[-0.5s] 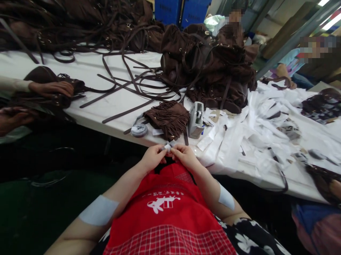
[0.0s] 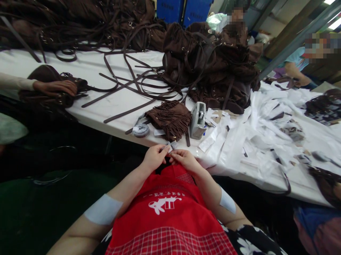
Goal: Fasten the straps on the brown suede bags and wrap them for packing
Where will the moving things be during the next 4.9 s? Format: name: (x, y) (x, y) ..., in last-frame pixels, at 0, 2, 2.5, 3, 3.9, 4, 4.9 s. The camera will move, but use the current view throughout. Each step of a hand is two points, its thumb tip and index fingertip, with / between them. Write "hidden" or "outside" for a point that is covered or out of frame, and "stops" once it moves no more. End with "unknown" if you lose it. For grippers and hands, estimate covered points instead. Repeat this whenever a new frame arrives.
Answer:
brown fringed suede bag with wrapped strap: (170, 120) outside (270, 125) stops
brown fringed suede bag: hidden hidden hidden hidden (143, 119) (143, 120) (142, 135)
right hand: (171, 154)/(169, 157) outside (234, 84)/(236, 84) unknown

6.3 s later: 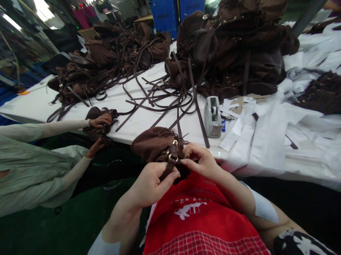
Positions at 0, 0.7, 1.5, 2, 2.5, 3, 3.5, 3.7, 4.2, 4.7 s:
brown fringed suede bag: (157, 146) (153, 151) (183, 171) (192, 181) (204, 186) (236, 188) (232, 190) (232, 194) (237, 196) (239, 195)
blue lighter: (223, 125) (223, 125) (223, 125) (223, 125) (224, 126) (248, 179) (250, 203) (248, 210) (258, 226) (248, 217)
left hand: (177, 173)/(178, 181) (169, 175)/(163, 183) (190, 173)/(188, 179) (189, 196)/(186, 206) (201, 203)/(199, 214) (243, 195)/(230, 198) (240, 205)/(239, 208) (236, 214)/(237, 215) (241, 222)/(247, 227) (243, 214)/(244, 215)
right hand: (181, 161)/(188, 161) (170, 182)/(164, 166) (196, 194)/(187, 184) (220, 116)/(222, 120) (222, 122)/(222, 122) (257, 188)/(248, 181) (254, 208)/(250, 209) (255, 215)/(247, 213) (259, 218)/(266, 240) (257, 212)/(259, 231)

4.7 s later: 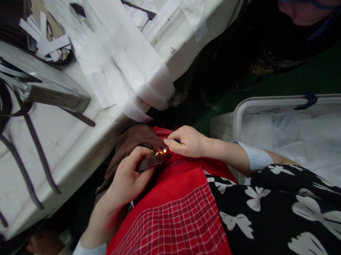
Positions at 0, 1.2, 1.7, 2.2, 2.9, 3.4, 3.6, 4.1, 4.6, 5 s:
brown fringed suede bag: (134, 152) (105, 179) (99, 232) (109, 209) (107, 184) (118, 187) (120, 185) (124, 181) (44, 248) outside
blue lighter: (172, 146) (118, 153) (98, 181) (127, 174) (142, 152) (138, 153) (135, 152) (135, 150) (24, 234) (43, 220)
left hand: (153, 161)/(152, 162) (98, 174)/(73, 158) (71, 211)/(91, 221) (101, 205)/(115, 193) (135, 187)/(126, 176) (104, 184)/(116, 188) (100, 180)/(115, 188) (109, 178)/(119, 182) outside outside
right hand: (164, 143)/(178, 152) (110, 172)/(104, 159) (100, 194)/(117, 187) (126, 196)/(125, 188) (139, 169)/(134, 164) (134, 167)/(141, 165) (134, 163)/(147, 161) (132, 157)/(146, 156) outside/(24, 233) (58, 225)/(60, 225)

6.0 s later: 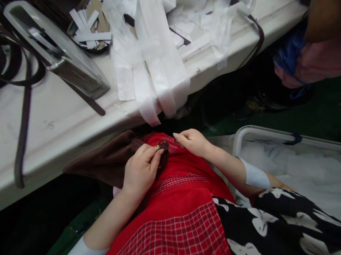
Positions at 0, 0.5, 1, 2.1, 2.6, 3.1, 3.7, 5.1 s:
brown fringed suede bag: (116, 160) (115, 160) (115, 160) outside outside (61, 218) (68, 198) (98, 179)
blue lighter: (178, 138) (175, 143) (175, 144) (118, 184) (106, 207) (108, 191) (131, 177) (159, 167)
right hand: (173, 134)/(184, 148) (170, 138)/(180, 151) (169, 139)/(180, 152) (113, 210)/(117, 197) (107, 233)/(114, 215) (96, 227)/(119, 198) (122, 202)/(137, 186) (151, 167)/(167, 171)

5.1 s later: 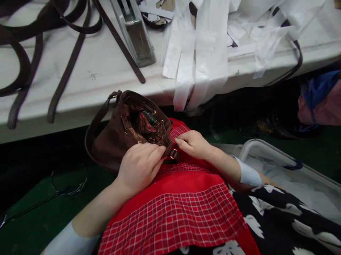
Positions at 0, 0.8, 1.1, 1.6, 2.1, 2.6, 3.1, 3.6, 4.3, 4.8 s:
brown fringed suede bag: (131, 133) (124, 133) (116, 141) (122, 167) (136, 148) (139, 146) (136, 146) (137, 147) (137, 146) (129, 158)
blue lighter: (180, 144) (172, 145) (166, 131) (130, 122) (180, 122) (178, 128) (179, 129) (176, 129) (180, 132) (156, 135)
left hand: (164, 156)/(165, 152) (152, 149)/(150, 144) (137, 150)/(139, 147) (112, 132)/(118, 127) (165, 136)/(163, 134) (170, 139)/(169, 138) (169, 139)/(169, 138) (169, 140)/(169, 139) (171, 143)/(172, 141) (130, 159)/(128, 157)
right hand: (174, 141)/(185, 150) (164, 153)/(164, 147) (160, 134)/(151, 132) (114, 136)/(119, 135) (174, 123)/(174, 130) (177, 122)/(182, 138) (177, 122)/(182, 138) (174, 123)/(180, 139) (178, 126)/(184, 141) (155, 146)/(140, 133)

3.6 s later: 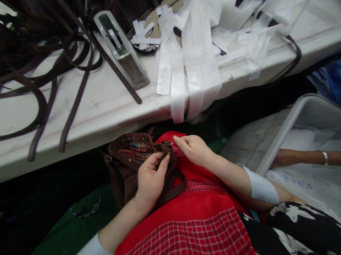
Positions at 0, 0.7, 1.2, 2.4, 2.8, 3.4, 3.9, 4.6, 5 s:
brown fringed suede bag: (137, 169) (138, 168) (129, 183) (131, 174) (127, 169) (128, 168) (129, 168) (129, 167) (133, 179)
blue lighter: (176, 144) (180, 146) (155, 153) (164, 150) (172, 147) (168, 149) (172, 150) (171, 150) (162, 156)
left hand: (169, 157)/(170, 155) (172, 160)/(173, 157) (130, 184)/(128, 181) (147, 162)/(146, 157) (156, 166)/(156, 162) (156, 167)/(157, 166) (157, 167)/(159, 167) (157, 167)/(158, 166) (136, 167)/(135, 165)
right hand: (173, 138)/(182, 154) (178, 140)/(186, 155) (156, 165)/(140, 154) (149, 162)/(152, 160) (167, 142)/(177, 154) (163, 144)/(179, 155) (169, 144)/(181, 154) (168, 145)/(181, 155) (155, 173)/(148, 157)

